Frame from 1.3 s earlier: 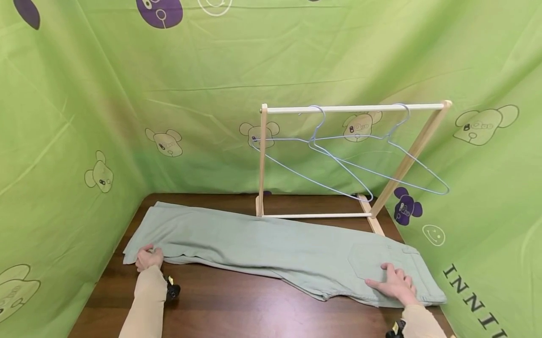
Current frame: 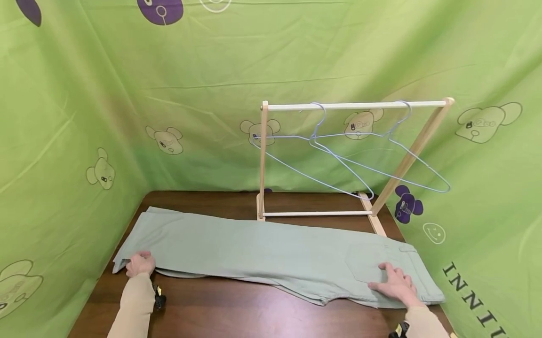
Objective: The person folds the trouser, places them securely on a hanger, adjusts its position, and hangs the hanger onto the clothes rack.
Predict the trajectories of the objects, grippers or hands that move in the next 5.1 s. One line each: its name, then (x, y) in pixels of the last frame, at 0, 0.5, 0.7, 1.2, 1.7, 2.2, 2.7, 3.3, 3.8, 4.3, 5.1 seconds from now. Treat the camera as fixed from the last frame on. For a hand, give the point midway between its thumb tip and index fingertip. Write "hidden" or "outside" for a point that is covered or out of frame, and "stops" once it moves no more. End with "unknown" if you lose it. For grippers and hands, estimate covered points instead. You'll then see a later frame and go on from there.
left hand: (164, 255) (211, 249) (249, 262) (261, 271) (263, 268) (258, 275) (261, 268) (280, 276) (317, 305) (337, 313) (339, 321)
right hand: (388, 275) (438, 281) (440, 289) (436, 286) (433, 276) (439, 274) unknown

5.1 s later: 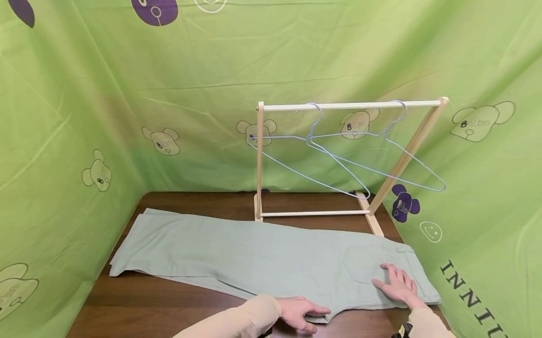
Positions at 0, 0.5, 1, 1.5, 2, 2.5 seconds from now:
left hand: (337, 320) (322, 308) (331, 309) (336, 310) (341, 326) (343, 315)
right hand: (390, 271) (390, 271) (400, 269) (441, 290) (444, 274) (436, 288)

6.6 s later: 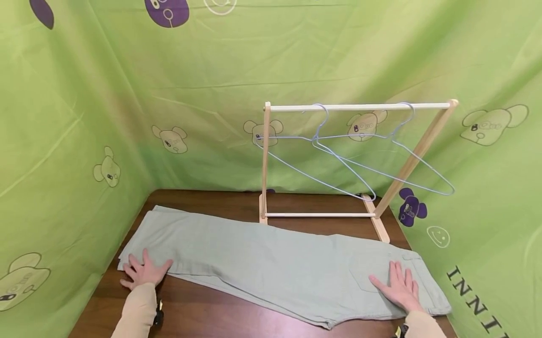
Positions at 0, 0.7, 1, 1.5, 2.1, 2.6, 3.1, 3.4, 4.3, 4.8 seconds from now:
left hand: (173, 254) (171, 262) (166, 272) (135, 269) (137, 269) (141, 267) (117, 279) (121, 284) (143, 262) (138, 249)

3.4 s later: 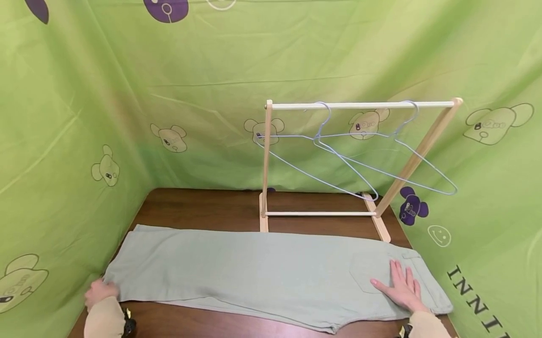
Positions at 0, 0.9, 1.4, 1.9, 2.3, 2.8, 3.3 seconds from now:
left hand: (120, 284) (143, 261) (137, 249) (163, 247) (239, 230) (276, 237) (273, 241)
right hand: (397, 269) (398, 270) (397, 270) (396, 269) (361, 251) (337, 240) (338, 239)

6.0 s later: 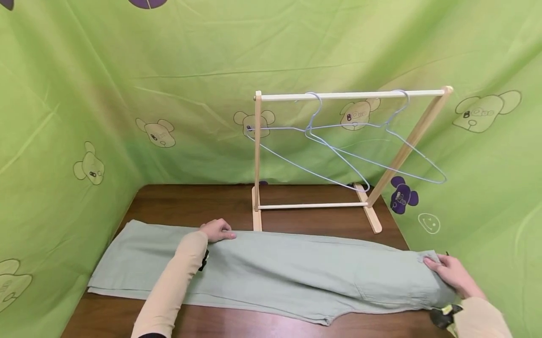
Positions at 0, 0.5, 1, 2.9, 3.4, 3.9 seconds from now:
pale green trousers: (276, 272) (275, 272) (274, 272) (268, 267) stops
left hand: (248, 236) (253, 234) (255, 237) (241, 229) (240, 231) (268, 230)

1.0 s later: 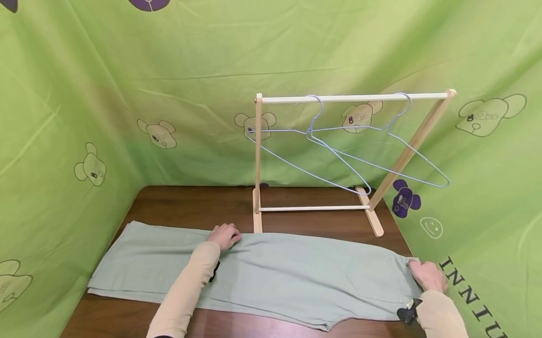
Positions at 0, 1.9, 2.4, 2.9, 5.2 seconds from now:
left hand: (255, 239) (241, 231) (240, 234) (268, 232) (298, 240)

